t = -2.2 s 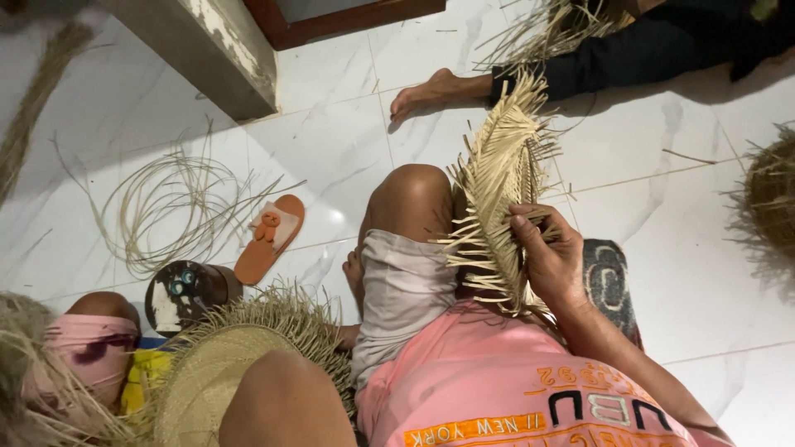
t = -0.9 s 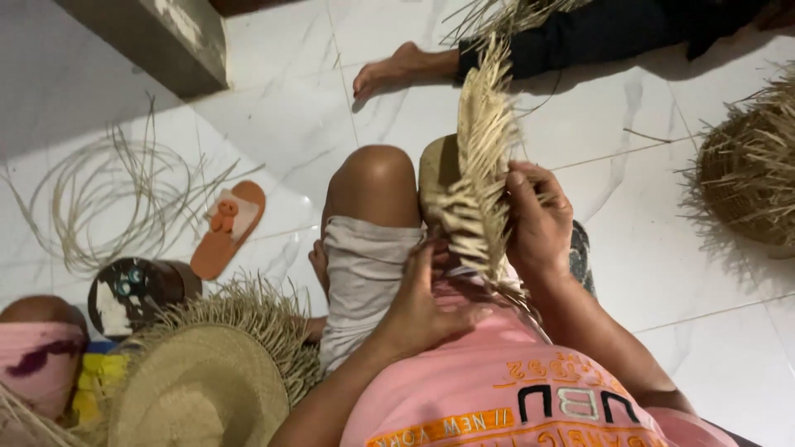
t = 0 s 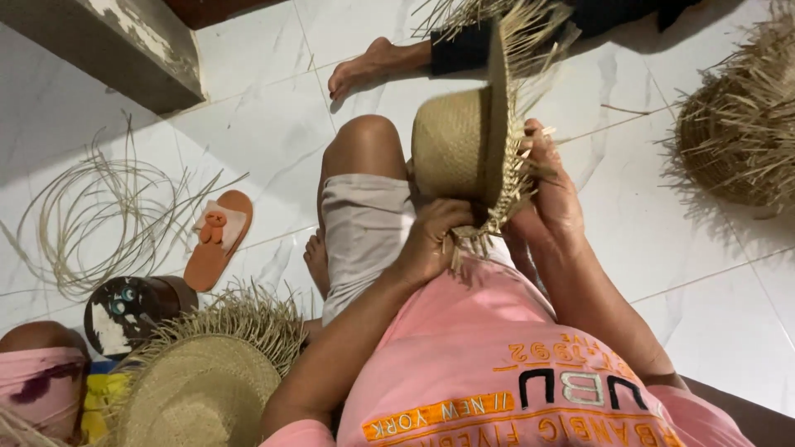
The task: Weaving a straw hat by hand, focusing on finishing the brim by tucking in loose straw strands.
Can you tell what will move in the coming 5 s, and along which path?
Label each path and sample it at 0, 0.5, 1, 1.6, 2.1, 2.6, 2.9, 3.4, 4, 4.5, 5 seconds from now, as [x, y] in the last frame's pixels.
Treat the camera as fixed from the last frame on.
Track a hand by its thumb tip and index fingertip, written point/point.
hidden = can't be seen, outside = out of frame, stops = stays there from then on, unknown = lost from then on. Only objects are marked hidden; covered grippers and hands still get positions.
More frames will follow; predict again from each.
unfinished straw hat with fringed brim: [487, 134] [490, 131] [477, 139] [470, 142] [472, 135] [468, 143] [473, 144] [467, 145] [476, 145] [463, 136] [463, 137]
left hand: [454, 230]/[477, 221] [437, 294]/[420, 201] [422, 217]/[426, 231] [402, 216]/[410, 243] [403, 217]/[411, 245] [439, 239]/[423, 232] [408, 213]/[416, 230] [424, 222]/[428, 240] [436, 208]/[427, 224] [411, 219]/[421, 246] [418, 213]/[431, 238]
right hand: [543, 137]/[532, 126] [482, 188]/[477, 178] [464, 212]/[465, 206] [437, 242]/[431, 236] [458, 225]/[445, 224] [428, 241]/[437, 232] [430, 253]/[435, 243] [441, 252]/[438, 242] [447, 232]/[445, 227] [435, 265]/[438, 257] [442, 243]/[438, 237]

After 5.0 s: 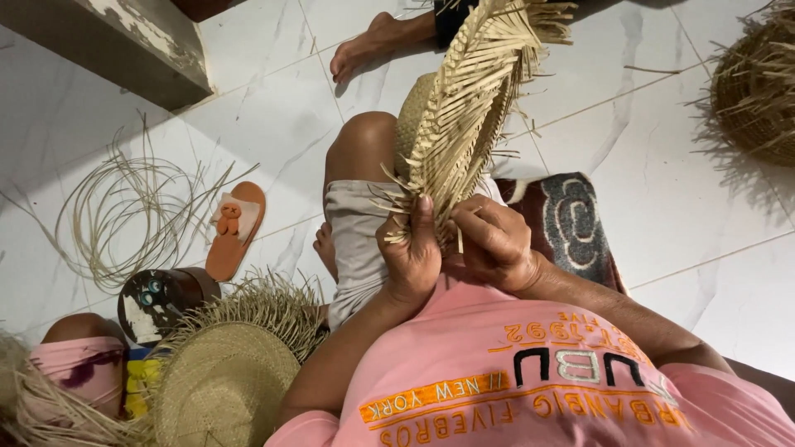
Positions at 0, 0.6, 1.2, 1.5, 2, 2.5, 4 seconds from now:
left hand: [423, 195]/[438, 219] [421, 183]/[426, 193] [411, 186]/[426, 207] [415, 195]/[430, 223] [416, 188]/[430, 205] [425, 192]/[437, 194] [429, 198]/[445, 217]
right hand: [448, 222]/[442, 217] [452, 222]/[445, 220] [434, 247]/[428, 240] [450, 237]/[435, 231] [462, 212]/[458, 200] [449, 239]/[442, 228] [455, 236]/[449, 229]

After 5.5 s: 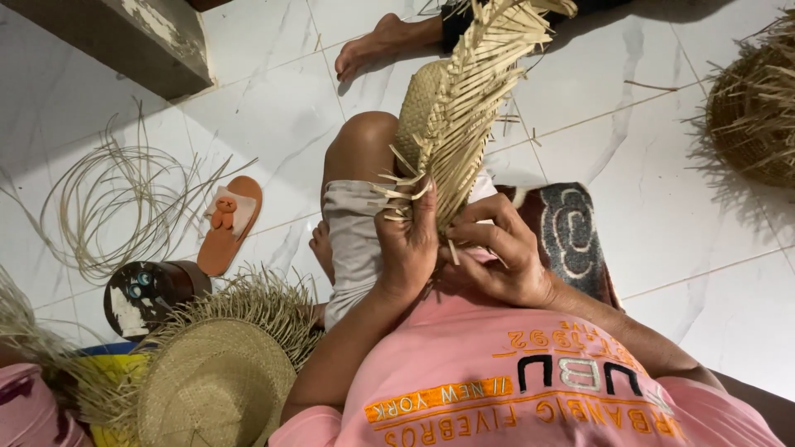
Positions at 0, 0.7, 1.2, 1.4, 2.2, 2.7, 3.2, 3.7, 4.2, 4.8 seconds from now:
left hand: [431, 183]/[445, 203] [435, 198]/[447, 214] [417, 188]/[432, 184] [426, 194]/[436, 186] [429, 197]/[444, 201] [432, 193]/[446, 206] [435, 202]/[449, 209] [426, 216]/[427, 211] [424, 202]/[427, 189] [431, 207]/[434, 192]
right hand: [450, 249]/[448, 233] [470, 211]/[465, 205] [460, 250]/[453, 245] [462, 247]/[456, 241] [474, 224]/[467, 217] [453, 243]/[446, 234] [475, 206]/[473, 204] [466, 243]/[460, 245] [460, 250]/[457, 238] [462, 238]/[456, 230]

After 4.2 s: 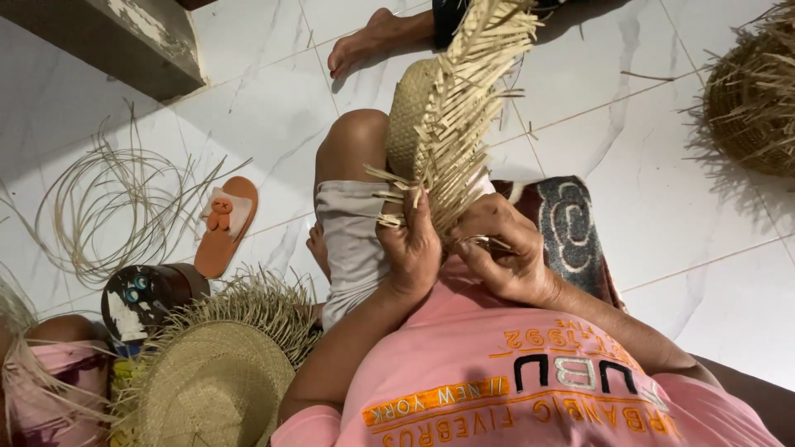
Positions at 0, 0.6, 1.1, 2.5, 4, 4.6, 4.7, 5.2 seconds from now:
unfinished straw hat with fringed brim: [450, 109] [457, 117] [462, 117] [468, 118] [463, 112] stops
left hand: [422, 199]/[425, 186] [429, 204]/[433, 189] [422, 199]/[435, 196] [434, 198]/[442, 194] [442, 188]/[452, 188] [429, 187]/[437, 183] stops
right hand: [459, 247]/[456, 235] [461, 235]/[455, 226] [470, 216]/[465, 204] [466, 215]/[466, 206] [468, 231]/[456, 219] [471, 211]/[462, 206] [473, 214]/[461, 212] [452, 242]/[449, 236]

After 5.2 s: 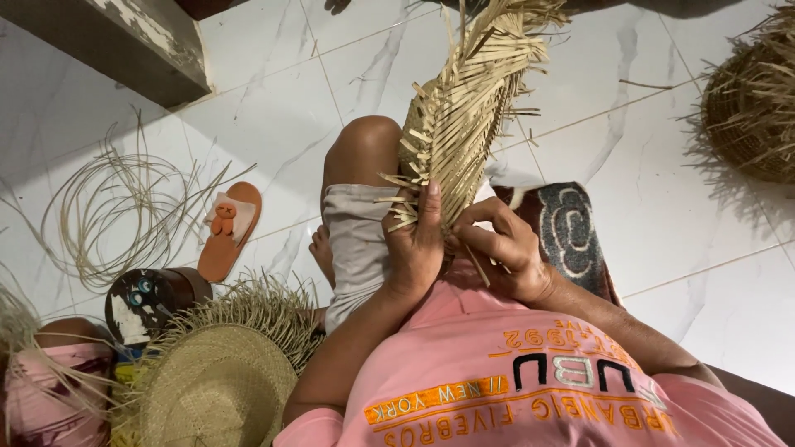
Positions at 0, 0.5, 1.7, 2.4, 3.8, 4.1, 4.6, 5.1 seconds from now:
left hand: [434, 194]/[440, 191] [445, 194]/[448, 189] [448, 197]/[454, 195] [444, 192]/[451, 198] [442, 195]/[442, 180] [442, 195]/[442, 181] [453, 193]/[459, 207] [437, 194]/[450, 208]
right hand: [453, 243]/[451, 237] [468, 216]/[464, 213] [468, 223]/[467, 208] [477, 221]/[468, 228] [481, 216]/[467, 220] [457, 238]/[453, 227] [471, 219]/[470, 211] [478, 217]/[469, 216]

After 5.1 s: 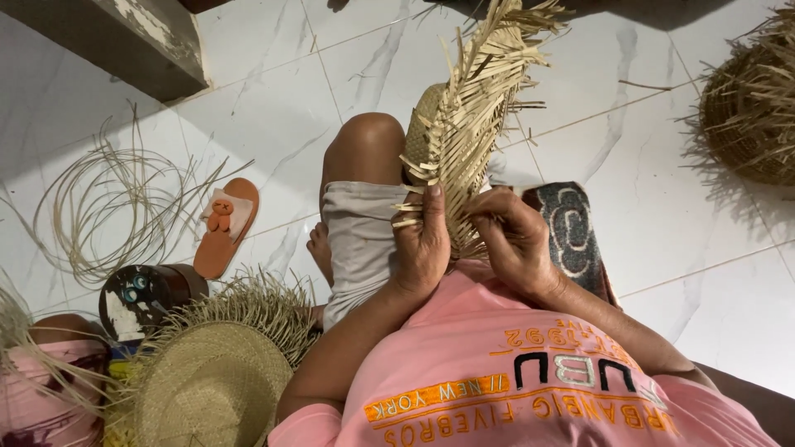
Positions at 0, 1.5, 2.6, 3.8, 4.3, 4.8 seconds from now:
left hand: [437, 191]/[450, 205] [441, 189]/[452, 199] [455, 175]/[444, 179] [442, 182]/[455, 208] [437, 177]/[443, 212] [435, 180]/[447, 209]
right hand: [478, 214]/[469, 213] [467, 215]/[462, 206] [472, 193]/[472, 185] [477, 195]/[475, 194] [455, 221]/[457, 207] [453, 225]/[450, 214]

